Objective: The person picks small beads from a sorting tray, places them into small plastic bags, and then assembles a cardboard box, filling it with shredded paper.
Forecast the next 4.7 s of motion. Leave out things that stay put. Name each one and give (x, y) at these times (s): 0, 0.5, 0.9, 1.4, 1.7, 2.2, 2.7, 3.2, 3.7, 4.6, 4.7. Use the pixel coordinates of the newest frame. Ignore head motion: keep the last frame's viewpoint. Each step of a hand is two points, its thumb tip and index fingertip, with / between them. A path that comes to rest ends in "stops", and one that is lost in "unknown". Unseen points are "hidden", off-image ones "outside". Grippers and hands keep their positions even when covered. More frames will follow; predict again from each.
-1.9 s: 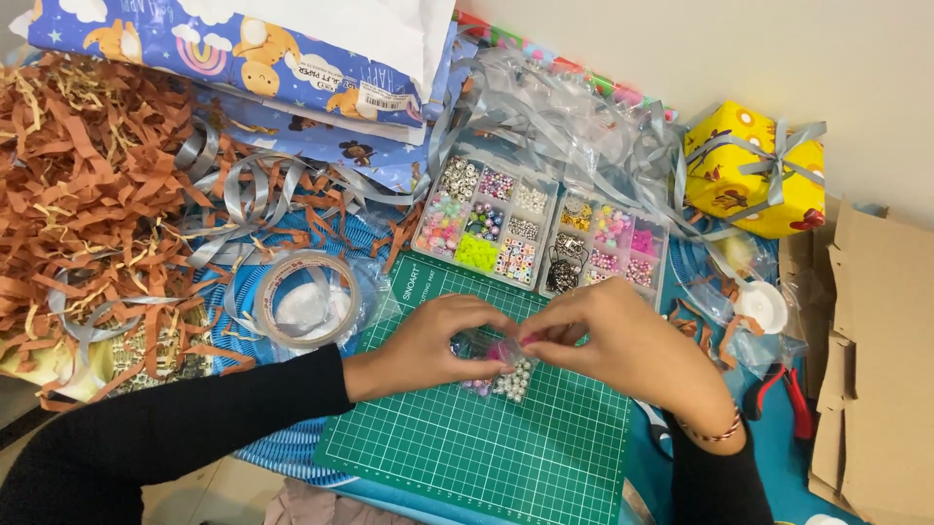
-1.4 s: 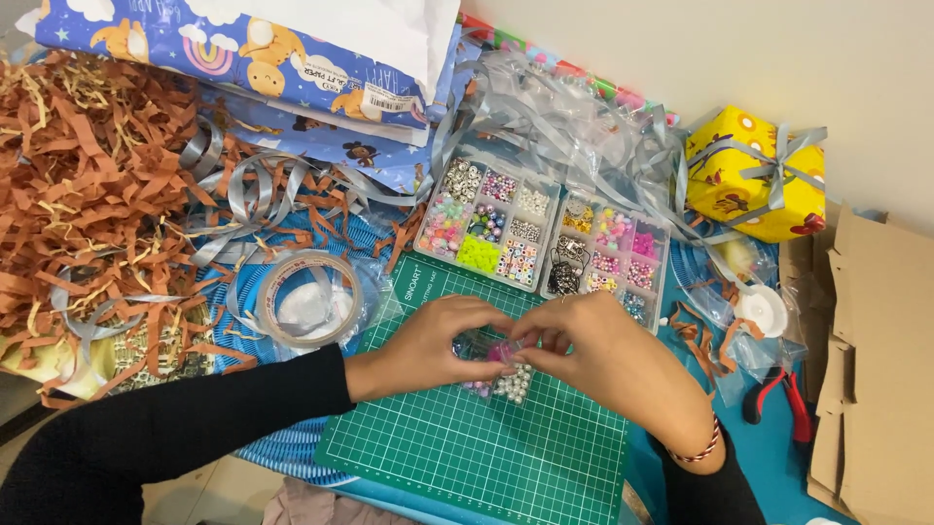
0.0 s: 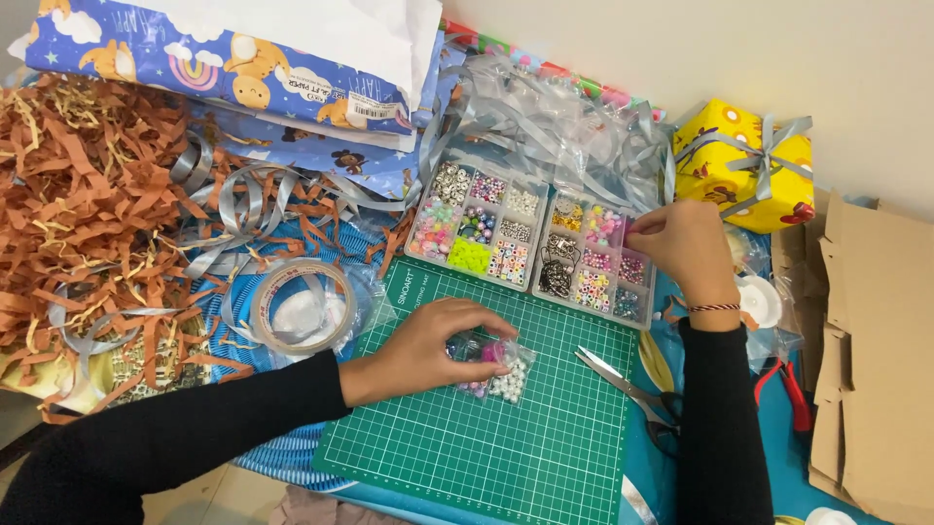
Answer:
pinch of pink beads: (630, 233) (585, 283) (506, 351) hidden hidden hidden hidden hidden hidden hidden hidden
pinch of pink beads: hidden hidden hidden hidden hidden hidden (628, 232) (630, 237) (505, 347) hidden hidden
left hand: (503, 375)/(512, 336) (504, 376)/(514, 339) (505, 378)/(511, 341) (504, 377)/(512, 340) (503, 377)/(513, 340) (503, 378)/(511, 339) (505, 376)/(514, 338) (503, 378)/(513, 341) (504, 380)/(508, 340) (485, 329)/(504, 281) (478, 330)/(501, 281)
right hand: (629, 242)/(634, 231) (593, 291)/(575, 282) (510, 362)/(494, 356) (521, 321)/(514, 319) (656, 210)/(661, 210) (629, 240)/(620, 227) (617, 241)/(619, 227) (631, 243)/(630, 236) (510, 357)/(494, 351) (504, 326)/(514, 325) (508, 330)/(506, 335)

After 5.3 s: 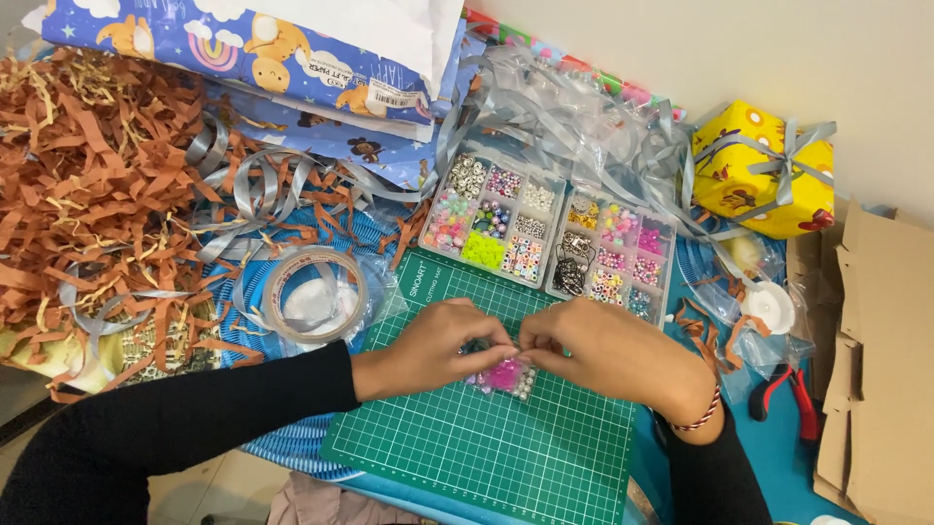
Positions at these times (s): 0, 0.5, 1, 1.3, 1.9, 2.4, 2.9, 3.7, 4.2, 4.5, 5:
small plastic bag of pink beads: (502, 372) (494, 376) (505, 376) (501, 383) (516, 387) (507, 376) (498, 348) stops
left hand: (515, 355)/(507, 355) (511, 349)/(505, 353) (516, 355)/(514, 357) (515, 362)/(507, 363) (513, 367)/(517, 372) (507, 353)/(513, 353) (468, 278)/(495, 259) (485, 321)/(474, 319) (494, 273)/(489, 273) (490, 270)/(495, 263) (499, 305)/(503, 295)
right hand: (530, 352)/(524, 362) (523, 358)/(525, 374) (528, 355)/(528, 372) (521, 363)/(522, 377) (538, 367)/(536, 390) (524, 358)/(541, 377) (561, 337)/(559, 314) (628, 345)/(619, 336) (640, 345)/(623, 338) stops

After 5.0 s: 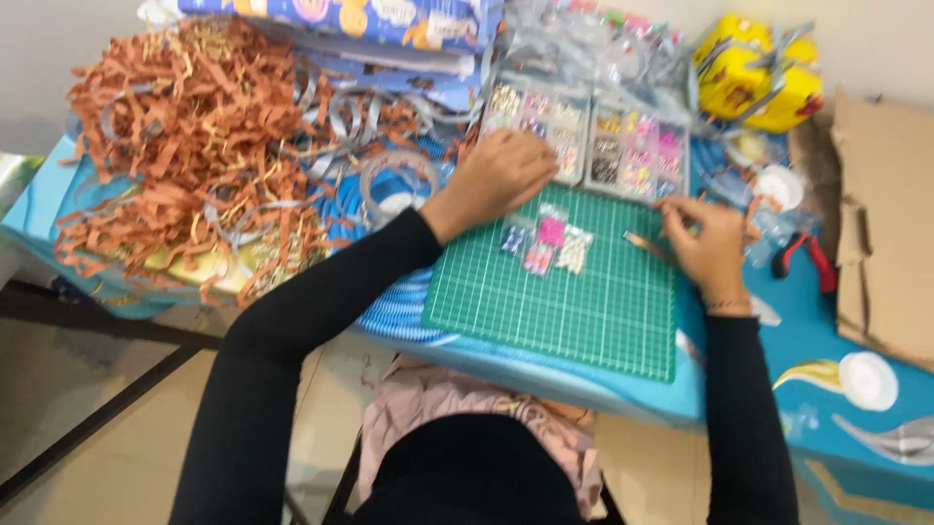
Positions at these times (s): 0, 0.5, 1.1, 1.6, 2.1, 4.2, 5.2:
brown cardboard folding box: hidden hidden outside outside outside (564, 250) (602, 207)
left hand: (554, 176)/(557, 168) (577, 284)/(573, 279) (507, 294)/(531, 244) (512, 283)/(524, 232) (506, 283)/(521, 243) (560, 341)/(533, 296) (466, 254)/(453, 220)
right hand: (670, 208)/(657, 210) (581, 261)/(574, 256) (870, 262)/(912, 250) unknown

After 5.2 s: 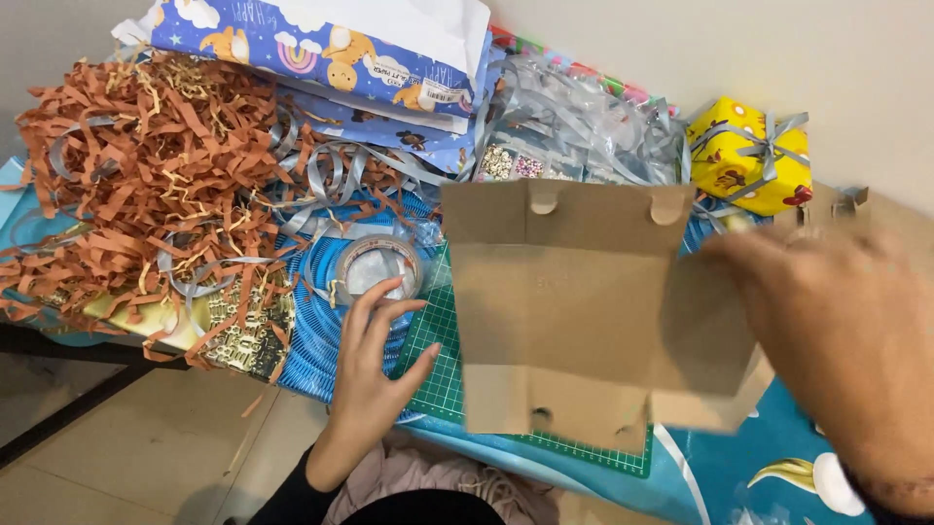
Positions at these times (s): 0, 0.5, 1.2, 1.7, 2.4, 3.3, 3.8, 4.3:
brown cardboard folding box: (584, 314) (585, 228) (577, 234) (551, 268) (581, 283) (559, 272) (545, 265) (555, 259)
left hand: (435, 345)/(425, 306) (423, 338)/(411, 298) (519, 385)/(514, 341) (545, 409)/(556, 404) (560, 413)/(583, 373) (550, 411)/(588, 355) (552, 411)/(593, 354) (563, 409)/(597, 349)
right hand: (750, 267)/(712, 254) (688, 349)/(648, 318) (651, 382)/(643, 362) (633, 408)/(633, 397) (586, 429)/(581, 418) (580, 417)/(578, 401) (566, 405)/(567, 396) (587, 397)/(570, 387)

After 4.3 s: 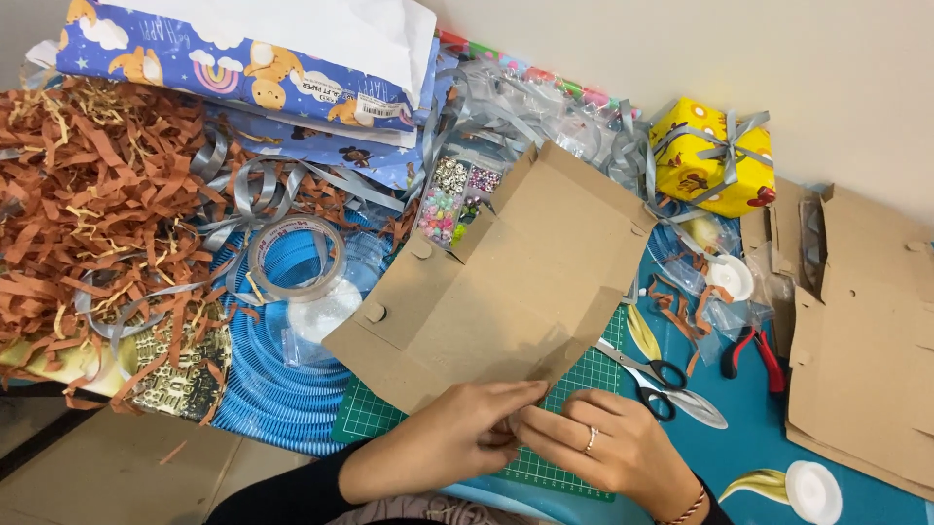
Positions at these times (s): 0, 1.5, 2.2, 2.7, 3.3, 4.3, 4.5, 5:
brown cardboard folding box: (504, 284) (501, 340) (501, 333) (489, 335) (486, 322) (507, 333) stops
left hand: (514, 447)/(551, 379) (557, 365)/(553, 359) (536, 387)/(574, 359) (533, 403)/(555, 368) (409, 356)/(424, 328) (503, 470)/(518, 433) (528, 442)/(542, 439) (523, 447)/(575, 447)
right hand: (539, 433)/(520, 423) (588, 395)/(594, 394) (587, 392)/(586, 379) (576, 368)/(571, 363) (543, 402)/(505, 370) (538, 460)/(547, 454) outside/(536, 519) (543, 494)/(545, 492)

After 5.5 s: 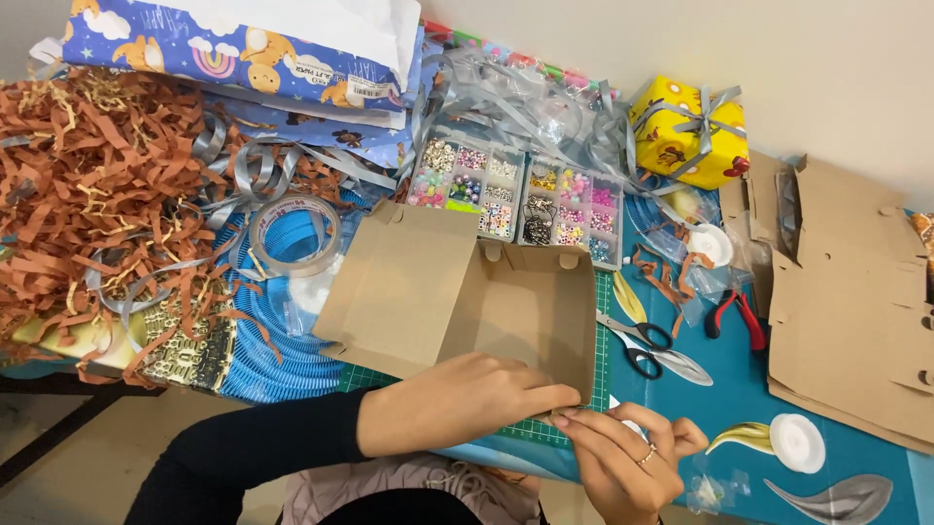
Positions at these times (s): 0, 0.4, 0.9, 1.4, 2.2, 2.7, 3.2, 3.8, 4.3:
brown cardboard folding box: (474, 306) (471, 310) (476, 306) (487, 306) (486, 305) (493, 301) (490, 315) (514, 289) (510, 310)
left hand: (522, 402)/(565, 403) (519, 408)/(563, 412) (510, 442)/(560, 396) (501, 373)/(483, 365) (520, 392)/(504, 385) (496, 356)/(499, 330) (383, 364)/(356, 309) (412, 183)/(477, 172) (549, 345)/(511, 336)
right hand: (565, 418)/(565, 415) (572, 416)/(568, 416) (583, 402)/(586, 387) (523, 403)/(520, 417) (522, 390)/(528, 400) (523, 378)/(521, 379) (508, 382)/(531, 404) (662, 271)/(693, 251) (611, 305)/(623, 313)

